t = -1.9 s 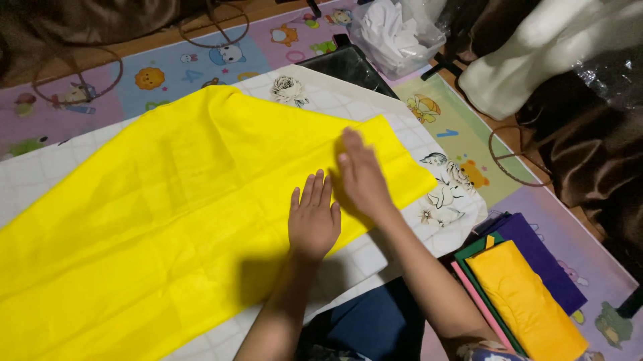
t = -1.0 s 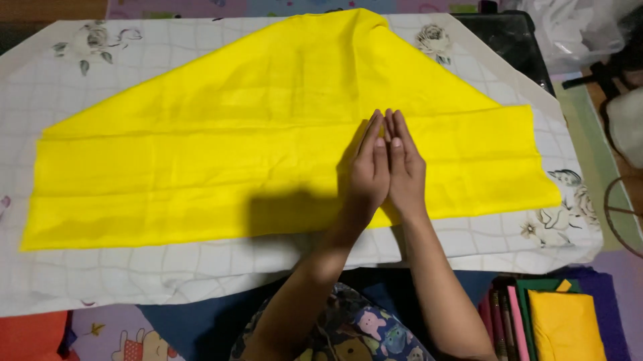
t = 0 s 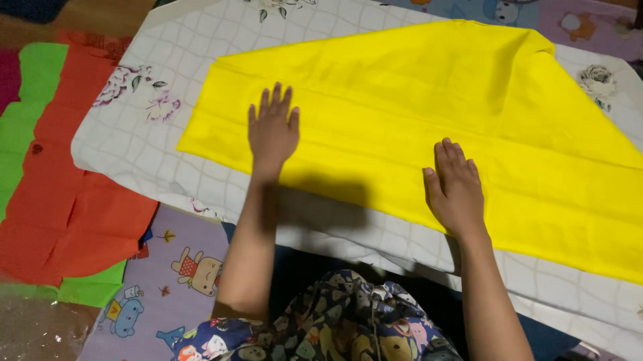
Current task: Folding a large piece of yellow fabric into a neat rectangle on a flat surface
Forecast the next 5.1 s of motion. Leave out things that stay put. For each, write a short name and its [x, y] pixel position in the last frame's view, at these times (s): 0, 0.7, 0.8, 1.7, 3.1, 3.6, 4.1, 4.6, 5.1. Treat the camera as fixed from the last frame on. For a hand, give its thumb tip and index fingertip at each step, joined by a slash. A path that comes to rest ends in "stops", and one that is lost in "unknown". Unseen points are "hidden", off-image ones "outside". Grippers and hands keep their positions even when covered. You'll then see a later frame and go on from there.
large yellow fabric with gold trim: [427, 140] [427, 140] [427, 140] [431, 122] [441, 158] [432, 159] [416, 162] [397, 163] [404, 169]
left hand: [295, 110]/[288, 88] [354, 210]/[359, 177] [356, 211]/[366, 182] [368, 189]/[363, 190] [331, 192]/[352, 193] [238, 172]/[250, 163] [255, 196]/[246, 184] [252, 204]/[256, 201] [249, 216]/[248, 209]
right hand: [428, 169]/[437, 145] [373, 198]/[376, 173] [376, 201]/[378, 175] [420, 175]/[403, 171] [376, 255]/[370, 197] [365, 234]/[341, 193] [205, 105]/[208, 110] [219, 99]/[254, 127] [272, 105]/[300, 122]

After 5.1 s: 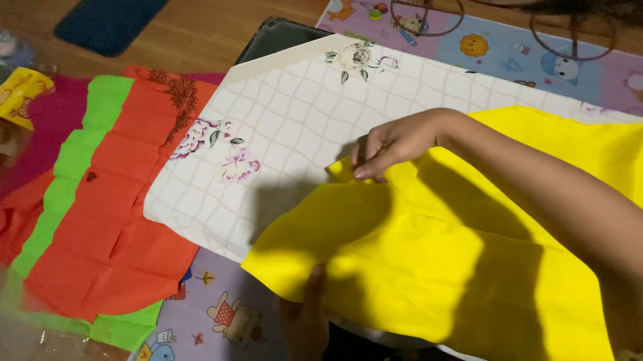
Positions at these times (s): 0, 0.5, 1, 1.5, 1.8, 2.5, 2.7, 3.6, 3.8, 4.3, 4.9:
large yellow fabric with gold trim: [492, 246] [493, 250] [475, 232] [465, 224] [461, 204] [463, 220] [465, 217] [461, 213] [459, 212] [459, 212] [482, 221]
left hand: [317, 275]/[314, 267] [328, 296]/[320, 278] [304, 272]/[301, 268] [266, 264]/[265, 259] [265, 254]/[264, 248] [349, 182]/[346, 154] [354, 185]/[349, 163] [353, 184]/[345, 163] [344, 183]/[334, 161] [345, 187]/[327, 160] [374, 118]/[372, 74]
right hand: [358, 171]/[380, 185] [384, 237]/[362, 230] [347, 91]/[361, 82] [330, 106]/[327, 90] [331, 202]/[313, 161] [368, 112]/[368, 83] [372, 107]/[372, 78] [375, 49]/outside [330, 138]/[311, 113] [366, 88]/[361, 68] [396, 82]/[393, 75]

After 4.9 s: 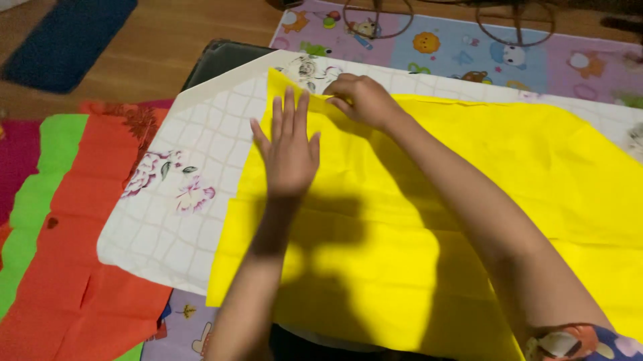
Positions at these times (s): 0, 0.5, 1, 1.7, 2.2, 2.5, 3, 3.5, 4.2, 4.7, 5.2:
large yellow fabric with gold trim: [432, 226] [432, 222] [437, 237] [445, 218] [441, 212] [433, 214] [448, 206] [462, 209] stops
left hand: [318, 139]/[307, 99] [323, 98]/[317, 85] [339, 116]/[344, 109] [476, 156]/[467, 132] [476, 165]/[468, 137] [571, 174]/[547, 131] [545, 192]/[538, 149] [557, 187]/[551, 151] [569, 184]/[562, 159] [541, 150]/[536, 127] [529, 154]/[530, 132]
right hand: [334, 101]/[331, 96] [403, 102]/[406, 103] [475, 141]/[475, 135] [539, 136]/[539, 119] [550, 115]/[538, 119] [545, 118]/[525, 126] outside [642, 111]/outside outside [614, 135]/[621, 115] [551, 148]/[556, 123]

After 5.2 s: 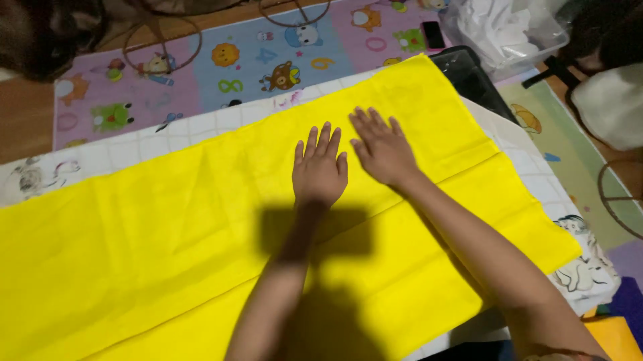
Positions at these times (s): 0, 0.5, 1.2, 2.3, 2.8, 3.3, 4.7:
large yellow fabric with gold trim: [296, 221] [296, 221] [296, 221] [287, 262] [288, 267] [288, 267] [323, 295]
left hand: [341, 154]/[337, 131] [304, 151]/[298, 127] [128, 211]/[115, 191] [184, 309]/[182, 300] [264, 350]/[251, 298] outside/[290, 357] outside/[398, 346]
right hand: [355, 142]/[352, 116] [311, 149]/[299, 120] [300, 175]/[292, 150] [448, 207]/[442, 202] [402, 277]/[389, 235] [386, 342]/[368, 305] [588, 300]/[547, 270]

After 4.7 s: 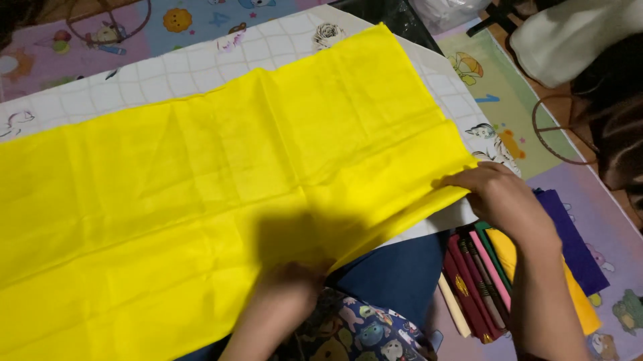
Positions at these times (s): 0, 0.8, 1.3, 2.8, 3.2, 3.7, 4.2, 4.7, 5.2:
large yellow fabric with gold trim: [241, 206] [207, 166] [222, 172] [220, 163] [236, 160] [245, 148] [247, 154] [264, 167] [254, 170]
left hand: [317, 270]/[326, 257] [249, 124]/[256, 127] [259, 123]/[253, 118] [103, 256]/[97, 245] [12, 221]/[8, 211] [6, 255]/outside [1, 279]/[12, 288] outside outside
right hand: [477, 198]/[446, 179] [390, 50]/[394, 52] [389, 61]/[399, 55] [230, 136]/[228, 133] [238, 119]/[231, 114] [238, 110]/[237, 101] [241, 113]/[234, 102] [237, 130]/[236, 122] [245, 124]/[247, 118]

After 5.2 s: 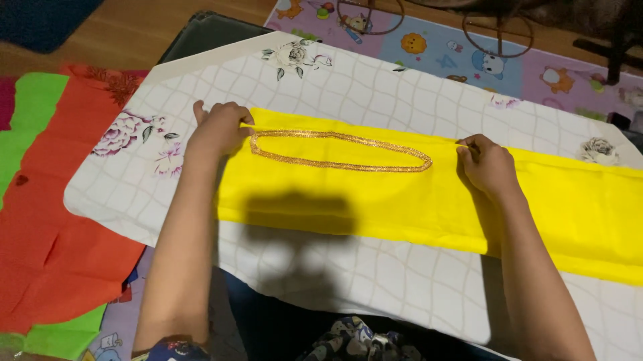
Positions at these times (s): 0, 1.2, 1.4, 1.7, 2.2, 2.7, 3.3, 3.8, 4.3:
large yellow fabric with gold trim: [447, 193] [447, 182] [447, 182] [447, 182] [447, 182] [447, 182] [474, 181] [530, 173] [530, 173]
left hand: [247, 131]/[249, 124] [353, 207]/[362, 180] [342, 198]/[339, 171] [322, 187]/[313, 166] [438, 188]/[442, 166] [440, 176]/[440, 160] [472, 143]/[471, 136] [484, 138]/[488, 125] [500, 165]/[500, 147]
right hand: [463, 152]/[465, 147] [380, 201]/[390, 173] [435, 200]/[447, 174] [526, 205]/[540, 188] [471, 181]/[469, 161] [540, 156]/[539, 145] [539, 141]/[538, 139] [542, 143]/[544, 131] [550, 158]/[550, 141]

